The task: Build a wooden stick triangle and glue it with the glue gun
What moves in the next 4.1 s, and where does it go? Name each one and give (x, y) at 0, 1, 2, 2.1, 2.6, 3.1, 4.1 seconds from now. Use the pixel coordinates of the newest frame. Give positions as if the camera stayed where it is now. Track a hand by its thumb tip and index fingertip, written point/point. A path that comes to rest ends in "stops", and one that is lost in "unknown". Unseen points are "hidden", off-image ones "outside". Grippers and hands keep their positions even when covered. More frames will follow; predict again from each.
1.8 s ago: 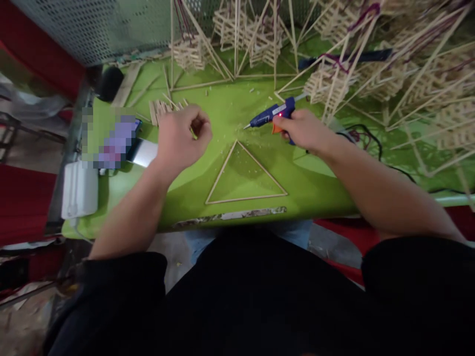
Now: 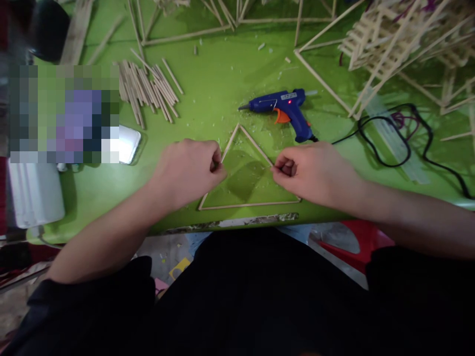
left hand: (217, 168)/(215, 168) (252, 205)/(246, 205) (247, 200)/(241, 208) (247, 200)/(242, 208) (210, 167)/(211, 172) (220, 166)/(210, 172) (236, 185)/(227, 190)
right hand: (278, 171)/(280, 177) (281, 171)/(278, 170) (279, 173)/(274, 171) (279, 173)/(273, 172) (275, 184)/(277, 181) unknown

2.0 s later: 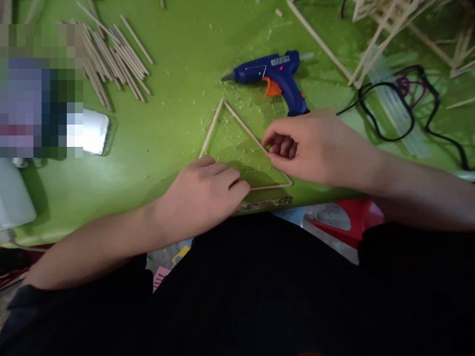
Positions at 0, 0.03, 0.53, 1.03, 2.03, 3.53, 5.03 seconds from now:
left hand: (236, 187)/(231, 196) (236, 187)/(231, 196) (185, 150)/(190, 157) (205, 151)/(195, 159) (222, 171)/(213, 177) (218, 165)/(214, 176) (206, 142)/(201, 148)
right hand: (271, 156)/(264, 154) (270, 156)/(264, 154) (266, 167)/(268, 164) unknown

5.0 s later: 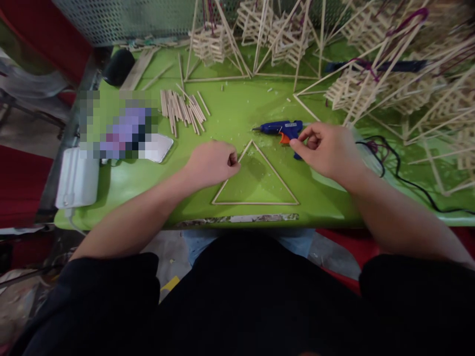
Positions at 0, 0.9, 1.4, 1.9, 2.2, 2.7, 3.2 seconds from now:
left hand: (236, 164)/(231, 168) (230, 150)/(224, 156) (110, 70)/(130, 73) unknown
right hand: (292, 142)/(303, 147) (284, 163)/(289, 167) (298, 138)/(301, 146) (296, 138)/(300, 143) (298, 137)/(303, 143) (299, 134)/(304, 140) (301, 132)/(307, 139)

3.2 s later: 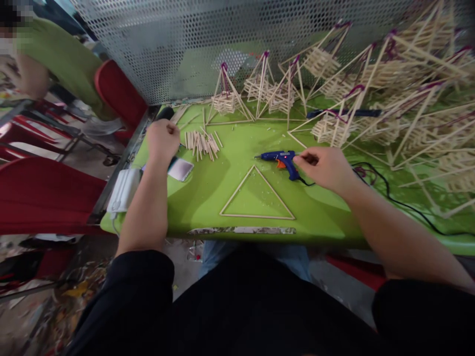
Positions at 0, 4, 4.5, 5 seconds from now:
bunch of long wooden sticks: hidden (252, 160) (414, 112) (387, 193)
left hand: (176, 131)/(178, 131) (259, 146)/(250, 157) (235, 139)/(232, 146) (199, 193)/(206, 192)
right hand: (293, 159)/(300, 165) (254, 171)/(243, 174) (423, 109)/(379, 114) (402, 197)/(377, 194)

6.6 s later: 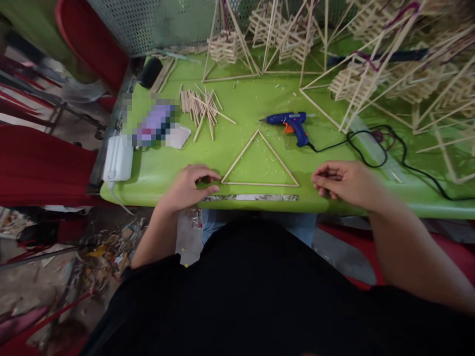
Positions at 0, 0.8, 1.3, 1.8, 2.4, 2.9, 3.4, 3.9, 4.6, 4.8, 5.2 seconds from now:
wooden stick triangle: (260, 166) (260, 166) (260, 166) (260, 166) (260, 166) (259, 166) (259, 166) (259, 165) (259, 161) (259, 145) (252, 103)
left hand: (219, 187)/(220, 181) (229, 158)/(224, 162) (220, 170)/(216, 173) (222, 170)/(215, 171) (225, 175)/(217, 176) (224, 182)/(217, 179) (225, 182)/(212, 177) (224, 180)/(212, 178) (222, 184)/(208, 183) (217, 171)/(205, 174) (212, 136)/(206, 142)
right hand: (304, 181)/(312, 183) (298, 180)/(307, 181) (294, 187)/(309, 188) (290, 189)/(310, 185) (289, 189)/(312, 186) (289, 191)/(312, 186) (288, 188)/(312, 186) (290, 188)/(311, 185) (297, 188)/(309, 190) (295, 179)/(307, 181) (280, 135)/(290, 137)

